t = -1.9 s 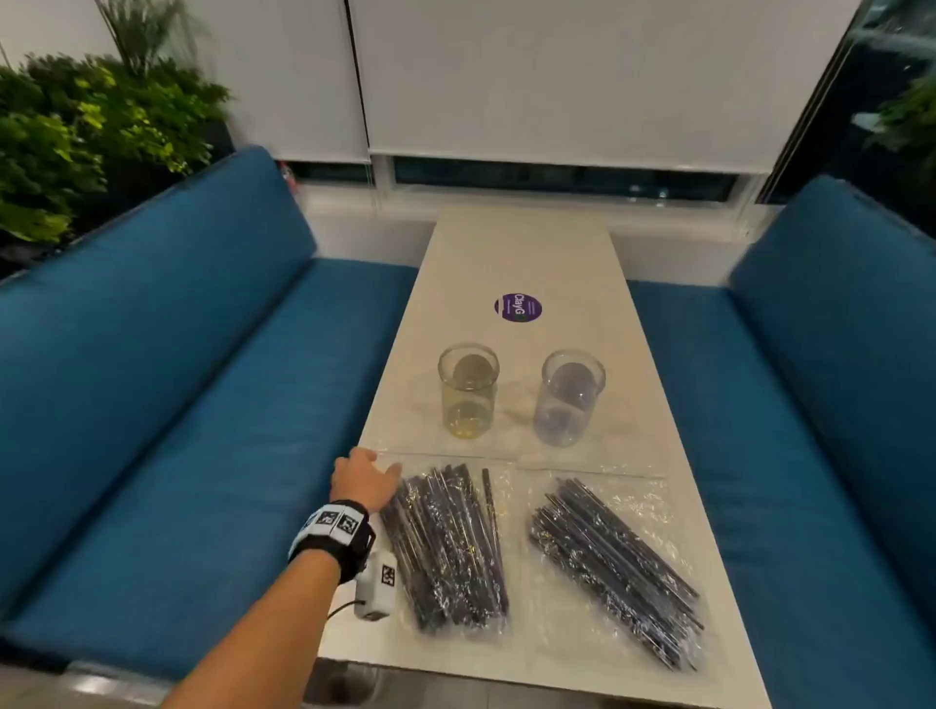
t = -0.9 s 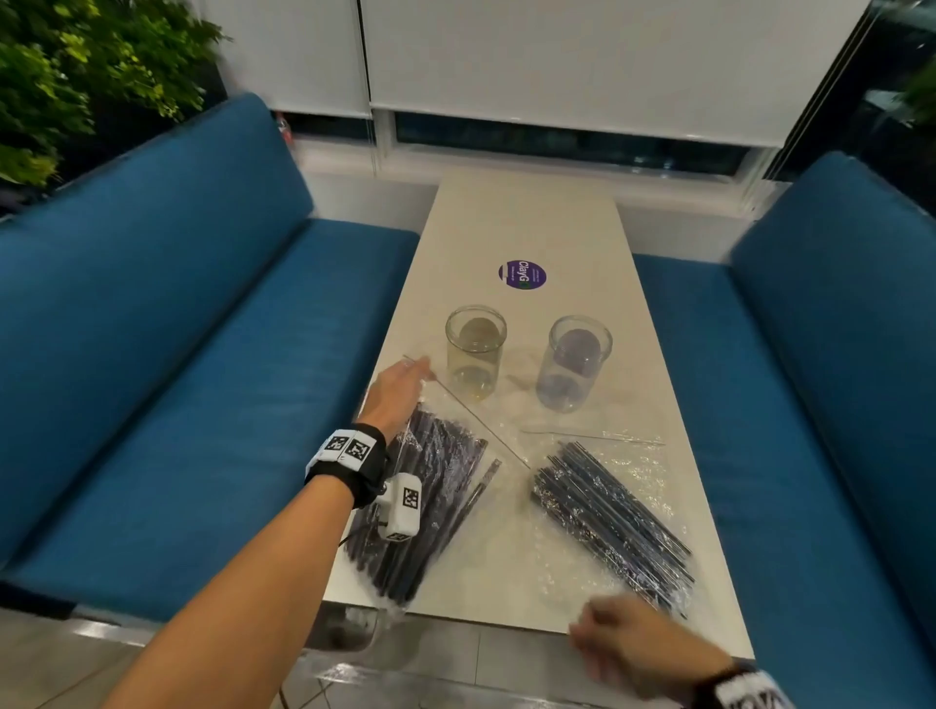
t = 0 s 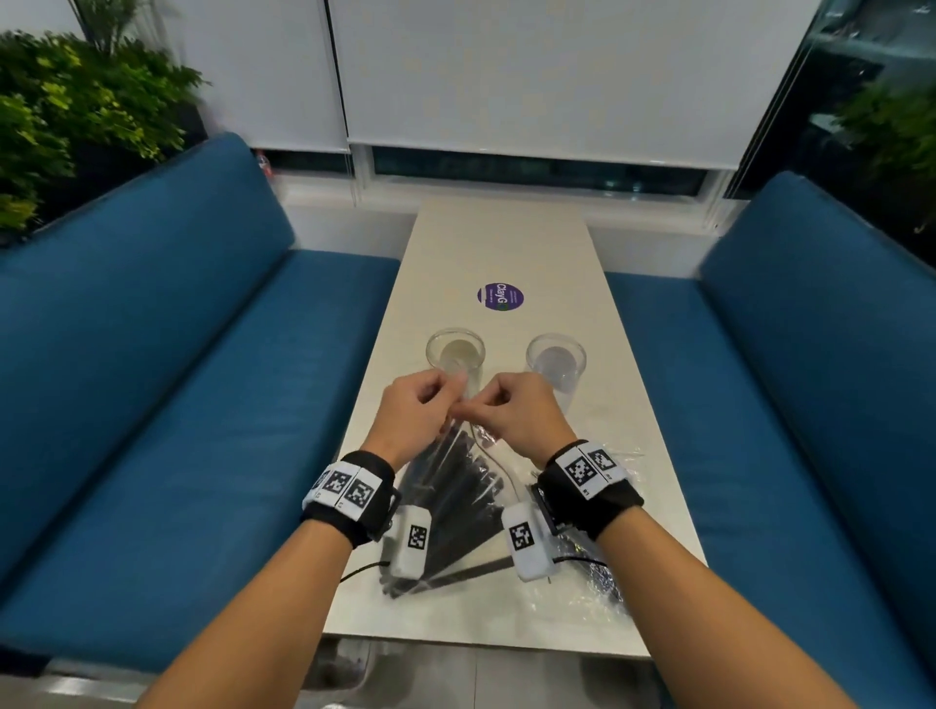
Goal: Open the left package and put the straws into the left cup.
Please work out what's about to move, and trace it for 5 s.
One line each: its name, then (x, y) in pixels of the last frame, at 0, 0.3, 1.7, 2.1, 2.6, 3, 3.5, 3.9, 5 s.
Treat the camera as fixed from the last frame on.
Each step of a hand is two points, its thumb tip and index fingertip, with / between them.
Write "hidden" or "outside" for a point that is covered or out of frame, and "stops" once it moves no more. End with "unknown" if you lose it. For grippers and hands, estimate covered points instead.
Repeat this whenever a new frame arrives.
clear plastic zip bag: (456, 500) (455, 489) (469, 435) (462, 422) (492, 419) (492, 417) (477, 411) (467, 419) (485, 427)
bundle of wrapped black straws: (453, 512) (452, 500) (466, 441) (461, 432) (489, 427) (497, 417) (485, 433) (466, 447) (485, 434)
left hand: (463, 374)/(457, 409) (461, 385)/(466, 402) (439, 370)/(454, 398) (434, 404)/(457, 401) (452, 394)/(436, 428) (437, 430)/(452, 429) (462, 432)/(454, 407) (433, 358)/(441, 365) (424, 394)/(436, 366)
right hand: (450, 412)/(478, 415) (462, 404)/(478, 410) (512, 397)/(505, 404) (446, 421)/(446, 430) (527, 422)/(523, 419) (517, 448)/(508, 417) (491, 412)/(513, 383) (507, 428)/(504, 385) (473, 443)/(490, 388)

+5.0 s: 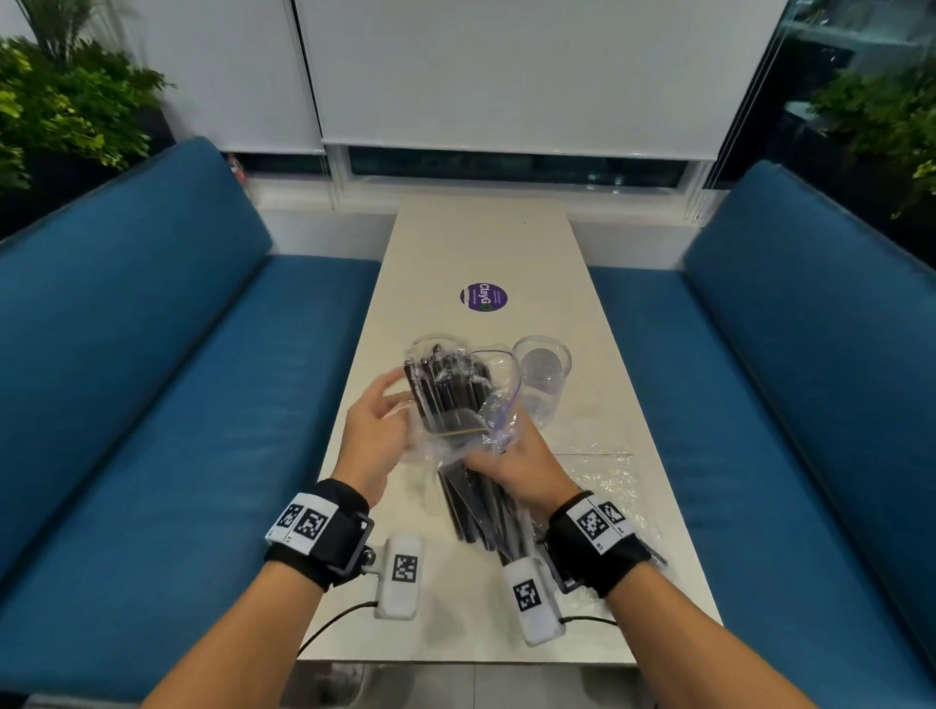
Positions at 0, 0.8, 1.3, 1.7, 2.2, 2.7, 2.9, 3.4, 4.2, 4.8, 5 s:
clear plastic zip bag: (468, 439) (460, 441) (429, 397) (433, 393) (475, 350) (494, 291) (484, 293) (429, 305) (433, 312) (427, 315) (425, 302)
bundle of wrapped black straws: (468, 446) (451, 448) (410, 396) (415, 389) (483, 367) (514, 312) (506, 323) (458, 336) (456, 342) (449, 357) (442, 372)
left hand: (403, 407)/(415, 377) (468, 394)/(456, 388) (418, 351)/(411, 352) (426, 344)/(425, 349) (447, 333)/(489, 363) (454, 388)/(396, 344) (471, 376)/(410, 334) (449, 398)/(424, 361) (455, 398)/(420, 356) (450, 394)/(426, 361) (451, 393)/(429, 370)
right hand: (455, 457)/(471, 398) (465, 406)/(454, 416) (456, 432)/(464, 374) (450, 445)/(473, 390) (494, 343)/(526, 324) (543, 277)/(570, 266) (529, 289)/(552, 279) (453, 290)/(464, 288) (466, 284)/(474, 290) (444, 309)/(462, 268) (470, 297)/(466, 254)

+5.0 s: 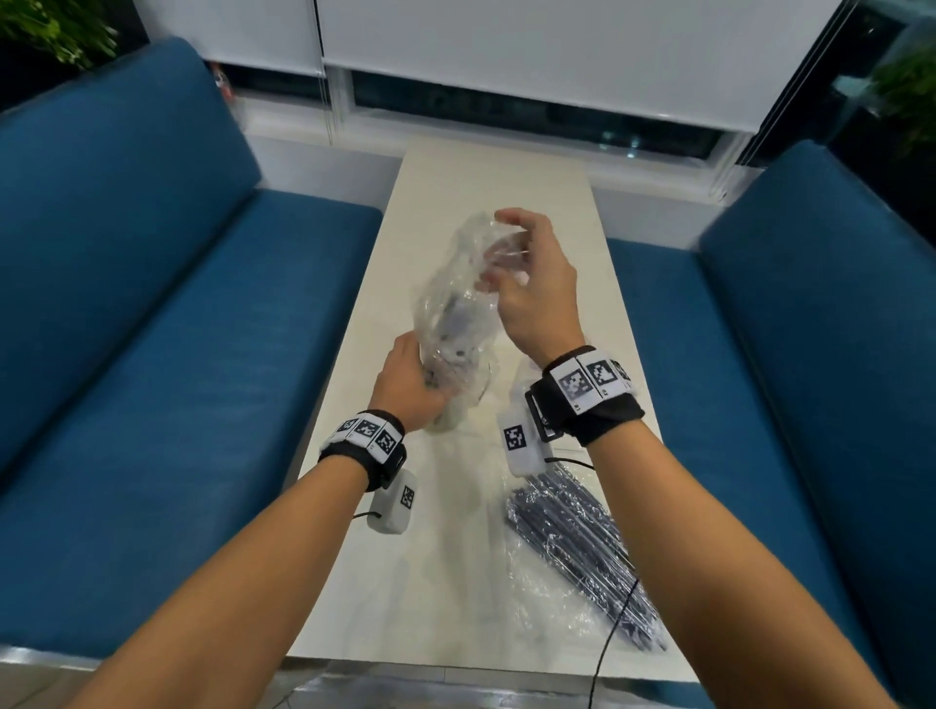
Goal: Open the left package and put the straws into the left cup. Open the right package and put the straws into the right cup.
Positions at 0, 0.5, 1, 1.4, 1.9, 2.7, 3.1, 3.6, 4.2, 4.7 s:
clear plastic zip bag: (465, 304) (506, 262) (548, 409) (448, 536) (421, 525) stops
clear plastic zip bag: (575, 556) (575, 556) (575, 556) (575, 556) (574, 542) (609, 576) (605, 619) (609, 644) (620, 629) (617, 606)
bundle of wrapped black straws: (582, 553) (582, 553) (582, 553) (582, 553) (571, 547) (612, 585) (601, 638) (608, 669) (626, 655) (624, 634)
left hand: (460, 382)/(436, 352) (468, 383)/(423, 331) (420, 407)/(423, 393) (423, 479)/(414, 468) (401, 465)/(395, 474) (567, 436)/(550, 465) (575, 451)/(577, 460) (573, 455)/(575, 472) (569, 435)/(568, 463) (561, 442)/(556, 468)
right hand: (499, 280)/(500, 228) (555, 234)/(554, 185) (604, 343)/(598, 327) (488, 485)/(478, 461) (573, 494)/(554, 482) (576, 481)/(589, 463) (600, 461)/(600, 481) (571, 459)/(589, 479) (572, 461)/(576, 471) (585, 462)/(591, 472)

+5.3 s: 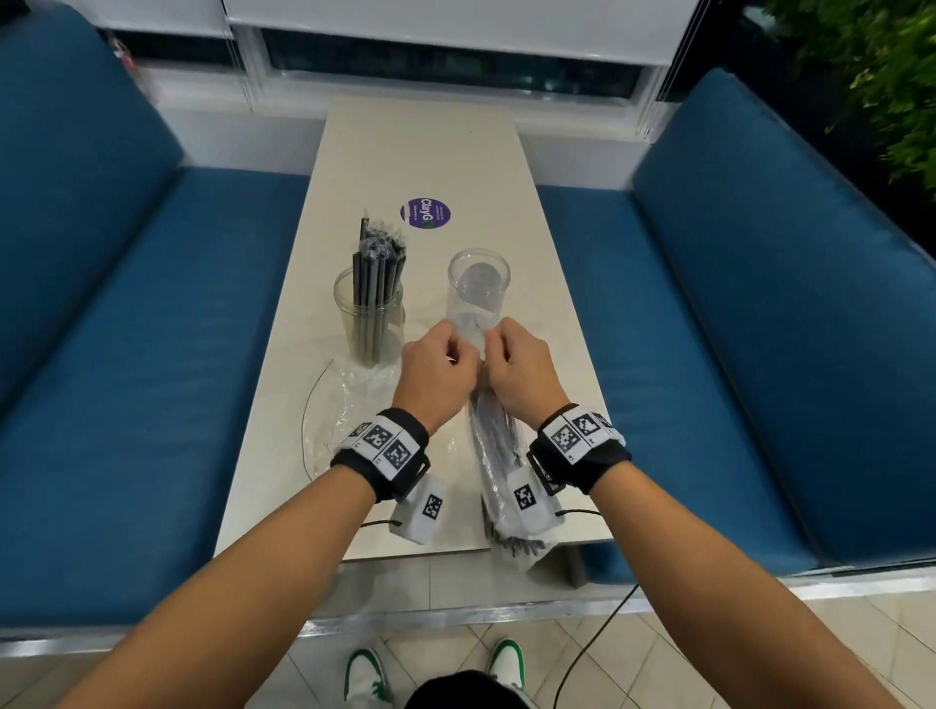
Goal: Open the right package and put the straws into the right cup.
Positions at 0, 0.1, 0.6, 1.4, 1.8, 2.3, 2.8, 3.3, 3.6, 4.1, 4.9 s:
clear plastic zip bag: (500, 441) (500, 443) (490, 428) (500, 404) (526, 396) (539, 413) (497, 382) (512, 388) (540, 364) (536, 348) (568, 252)
bundle of wrapped black straws: (500, 456) (500, 453) (489, 438) (493, 414) (517, 407) (525, 424) (490, 384) (515, 386) (529, 358) (515, 357) (562, 281)
left hand: (462, 339)/(455, 361) (453, 336)/(451, 360) (457, 314)/(450, 345) (462, 358)/(474, 357) (493, 325)/(509, 339) (511, 325)/(527, 340) (458, 313)/(475, 334) (457, 335)/(477, 299) (479, 275)/(515, 290) (539, 301)/(524, 302) (529, 276)/(545, 280)
right hand: (492, 333)/(495, 359) (498, 330)/(501, 353) (516, 355)/(517, 353) (543, 365)/(540, 331) (559, 351)/(550, 327) (532, 332)/(520, 350) (459, 404)/(470, 357) (522, 396)/(513, 399) (554, 299)/(513, 324) (511, 318)/(515, 323) (583, 237)/(626, 218)

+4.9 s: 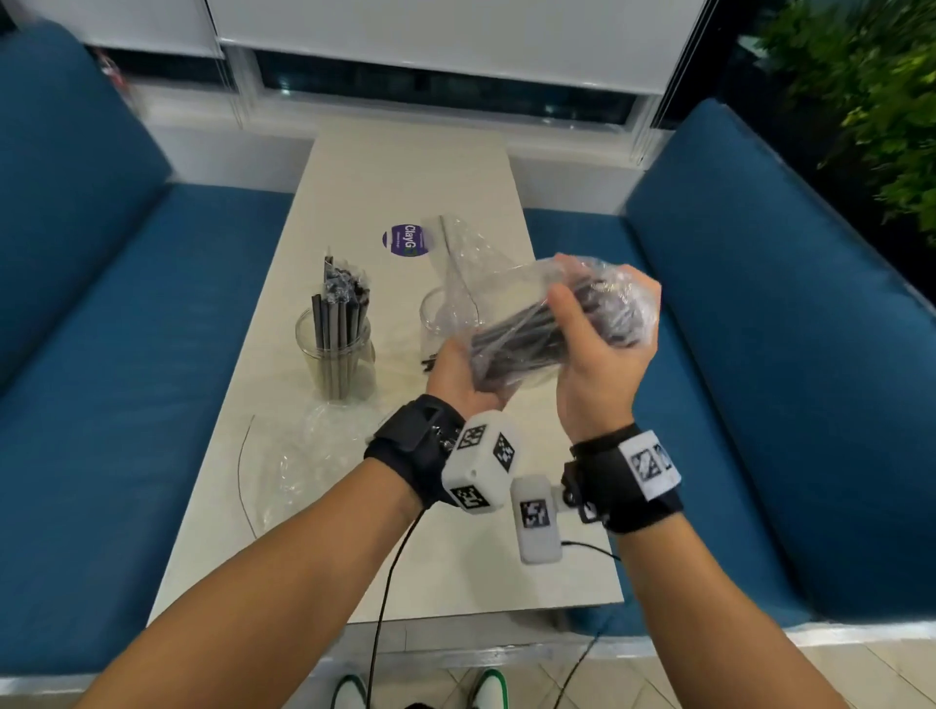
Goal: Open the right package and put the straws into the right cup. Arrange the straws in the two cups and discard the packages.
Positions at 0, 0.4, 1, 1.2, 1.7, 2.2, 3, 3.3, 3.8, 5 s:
clear plastic zip bag: (529, 314) (551, 245) (473, 273) (456, 283) (456, 285) (460, 266) (556, 448) (492, 509) (466, 500) (480, 499)
bundle of wrapped black straws: (534, 330) (551, 250) (479, 268) (463, 275) (454, 325) stops
left hand: (497, 327)/(516, 330) (435, 317)/(455, 339) (487, 332)/(444, 299) (489, 338)/(454, 313) (485, 347)/(463, 320) (479, 353)/(429, 327) (475, 401)/(469, 391) (463, 489)/(469, 461) (436, 464)/(434, 444) (473, 350)/(418, 311)
right hand: (546, 298)/(594, 278) (585, 200)/(622, 185) (481, 212)/(499, 195) (428, 228)/(452, 221) (459, 252)/(456, 208) (515, 219)/(486, 181) (608, 385)/(597, 398) (520, 456)/(533, 452) (457, 520)/(462, 485) (462, 278)/(447, 290)

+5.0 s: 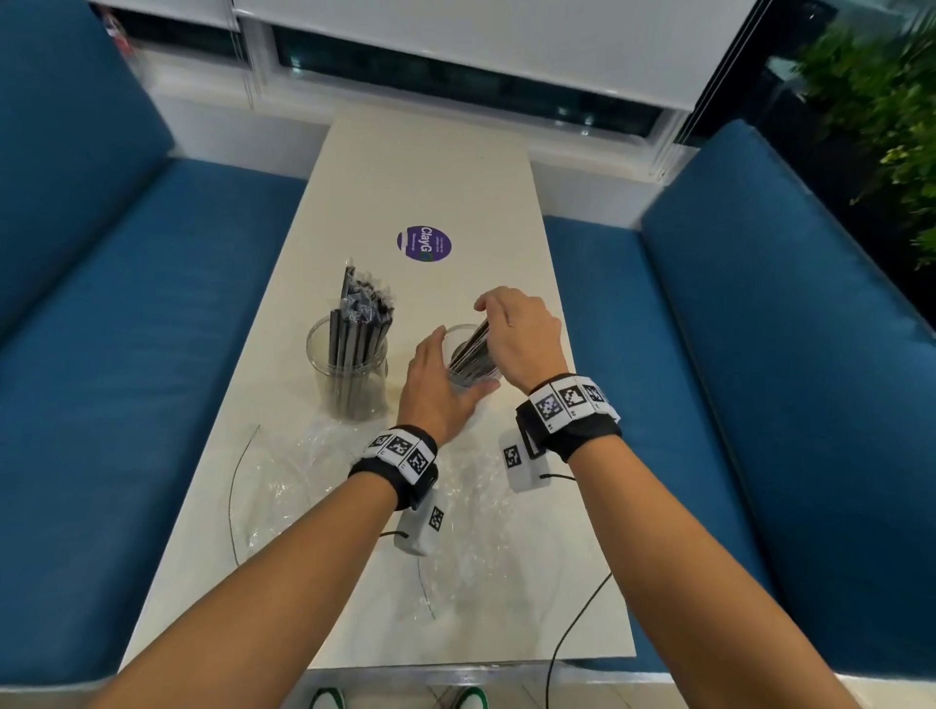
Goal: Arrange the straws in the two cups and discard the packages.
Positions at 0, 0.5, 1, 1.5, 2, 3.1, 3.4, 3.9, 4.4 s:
left hand: (496, 378)/(439, 330) (496, 379)/(437, 328) (492, 381)/(439, 328) (495, 381)/(438, 328) (494, 381)/(437, 328) (497, 390)/(430, 324) (427, 378)/(425, 353) (379, 376)/(318, 299) (383, 371)/(337, 315)
right hand: (494, 303)/(475, 313) (501, 306)/(479, 304) (479, 340)/(478, 332) (499, 295)/(483, 279) (518, 295)/(501, 295) (490, 325)/(489, 317) (498, 326)/(492, 331) (322, 278)/(322, 270) (342, 273)/(353, 313)

